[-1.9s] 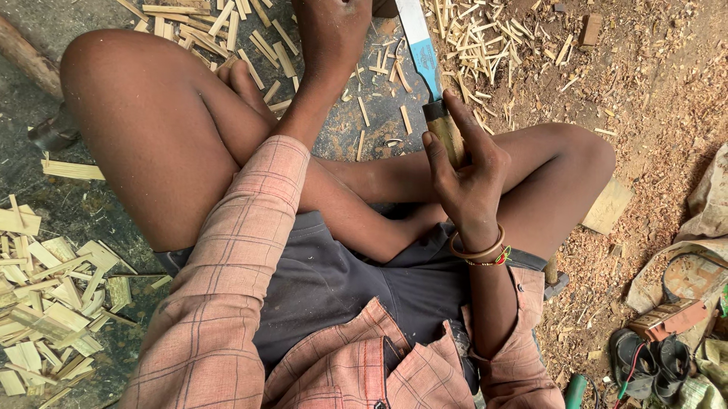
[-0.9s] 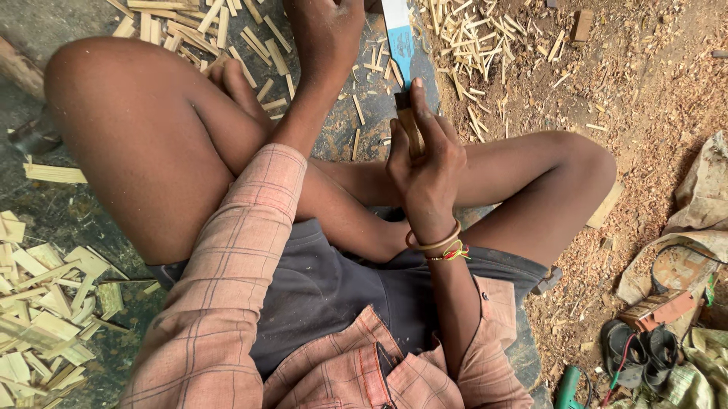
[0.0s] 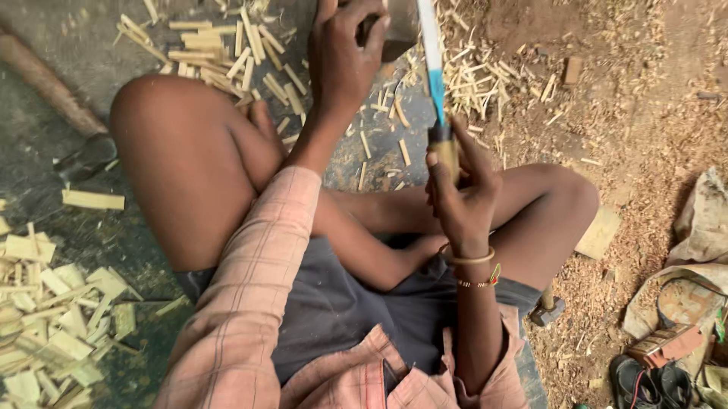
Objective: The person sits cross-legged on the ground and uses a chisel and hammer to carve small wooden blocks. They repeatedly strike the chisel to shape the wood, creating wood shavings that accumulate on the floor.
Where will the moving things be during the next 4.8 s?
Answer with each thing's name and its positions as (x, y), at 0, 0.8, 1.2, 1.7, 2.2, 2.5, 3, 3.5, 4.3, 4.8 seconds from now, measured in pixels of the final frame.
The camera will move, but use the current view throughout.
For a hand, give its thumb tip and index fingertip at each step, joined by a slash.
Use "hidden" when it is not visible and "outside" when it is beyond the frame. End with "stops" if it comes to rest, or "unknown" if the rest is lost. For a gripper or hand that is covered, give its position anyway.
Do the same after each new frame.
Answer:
blue chisel with wooden handle: (437, 89) (423, 99) (418, 96) (416, 96) (399, 84) (393, 63) (418, 95) (416, 81) (388, 75) (438, 115)
thin bamboo stick: hidden outside outside outside outside (376, 1) (376, 2) hidden hidden outside
left hand: (383, 18)/(375, 11) (377, 14)/(374, 12) (376, 14)/(371, 16) (373, 7)/(356, 9) (368, 3)/(364, 18) (375, 5)/(357, 10) (372, 13)/outside (372, 5)/(349, 8) (369, 9)/outside (382, 10)/(367, 4)
right hand: (432, 156)/(454, 117) (423, 160)/(440, 118) (418, 166)/(441, 113) (426, 163)/(441, 118) (405, 154)/(419, 106) (394, 131)/(413, 87) (424, 158)/(446, 111) (433, 150)/(444, 105) (391, 133)/(419, 96) (429, 172)/(460, 139)

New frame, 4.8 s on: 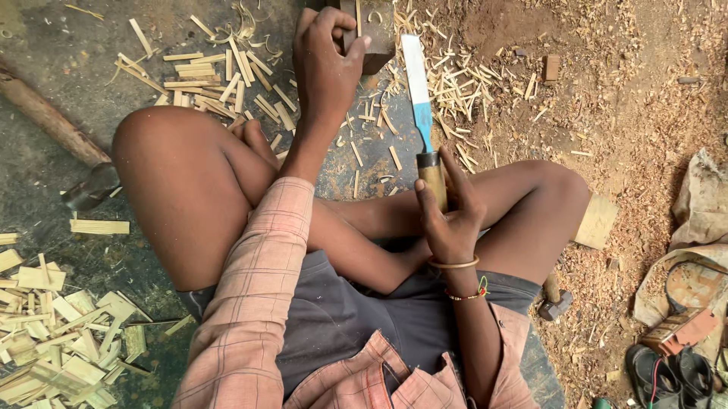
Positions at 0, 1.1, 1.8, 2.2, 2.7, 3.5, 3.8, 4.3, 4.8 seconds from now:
blue chisel with wooden handle: (424, 125) (417, 113) (391, 143) (392, 157) (421, 134) (415, 127) (404, 117) (461, 91) (414, 114)
thin bamboo stick: (358, 18) (379, 27) (418, 55) hidden hidden hidden hidden hidden hidden
thin bamboo stick: hidden hidden hidden hidden hidden hidden (285, 59) (281, 42) (379, 12)
left hand: (364, 38)/(350, 34) (365, 48)/(366, 48) (405, 61)/(399, 60) (440, 60)/(438, 54) (197, 29)/(195, 21) (267, 66)/(264, 62) (295, 66)/(291, 67) (296, 45)/(294, 49) (379, 25)/(370, 29)
right hand: (423, 179)/(449, 145) (410, 184)/(434, 144) (402, 202)/(415, 163) (400, 199)/(414, 161) (419, 184)/(435, 151) (416, 183)/(436, 148) (408, 173)/(425, 139) (447, 139)/(468, 111) (415, 166)/(435, 136)

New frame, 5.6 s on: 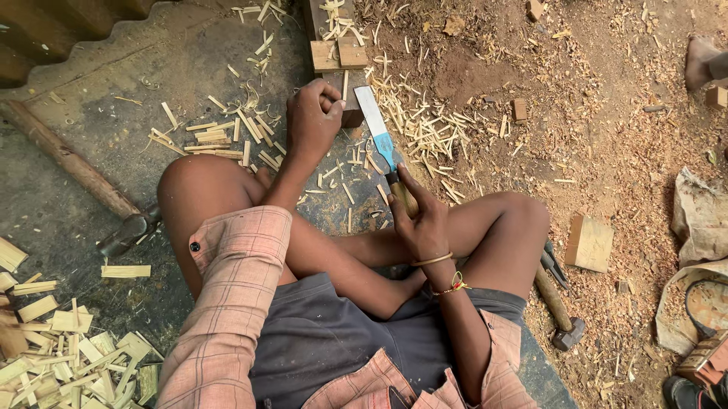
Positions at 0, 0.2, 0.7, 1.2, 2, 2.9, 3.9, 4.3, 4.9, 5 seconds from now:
blue chisel with wooden handle: (386, 150) (386, 157) (385, 161) (385, 157) (375, 157) (366, 154) (364, 157) (358, 145) (358, 132) (357, 132)
left hand: (340, 100)/(335, 99) (336, 102)/(333, 103) (339, 103)/(336, 99) (340, 101)/(339, 95) (337, 99)/(333, 102) (333, 98)/(305, 95) stops
right hand: (391, 196)/(400, 165) (392, 201)/(403, 170) (390, 206)/(403, 175) (393, 205)/(405, 174) (383, 205)/(394, 171) (375, 200)/(383, 169) (377, 200)/(385, 169) (368, 188)/(375, 158) (365, 171)/(374, 142) (366, 172)/(376, 142)

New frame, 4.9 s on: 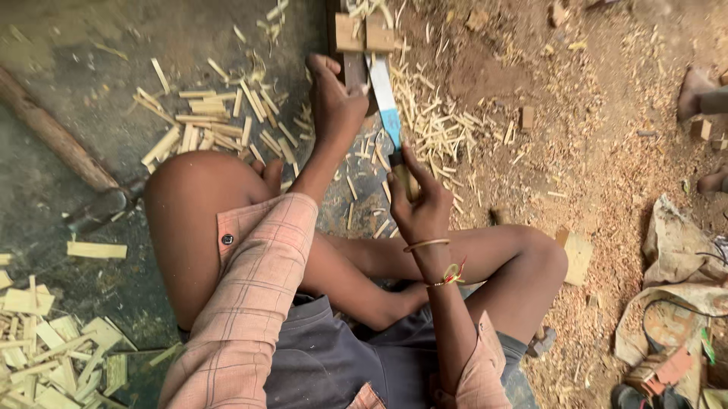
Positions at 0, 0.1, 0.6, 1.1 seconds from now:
blue chisel with wooden handle: (391, 127) (393, 127) (396, 150) (393, 148)
right hand: (393, 171)/(406, 141) (395, 173)/(411, 142) (404, 194)/(423, 171) (402, 193)/(418, 171)

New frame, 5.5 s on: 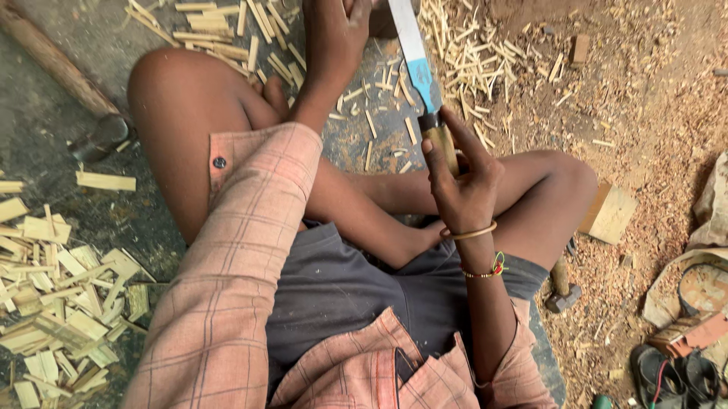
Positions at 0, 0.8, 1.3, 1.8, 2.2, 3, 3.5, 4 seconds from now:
blue chisel with wooden handle: (422, 82) (405, 79) (399, 76) (382, 49) (409, 73) (393, 76) (382, 50) (411, 52)
right hand: (428, 139)/(447, 105) (418, 134)/(430, 99) (407, 131)/(420, 98) (382, 99)/(397, 67) (411, 133)/(434, 102) (400, 127)/(419, 99) (385, 108)/(405, 82) (410, 109)/(429, 80)

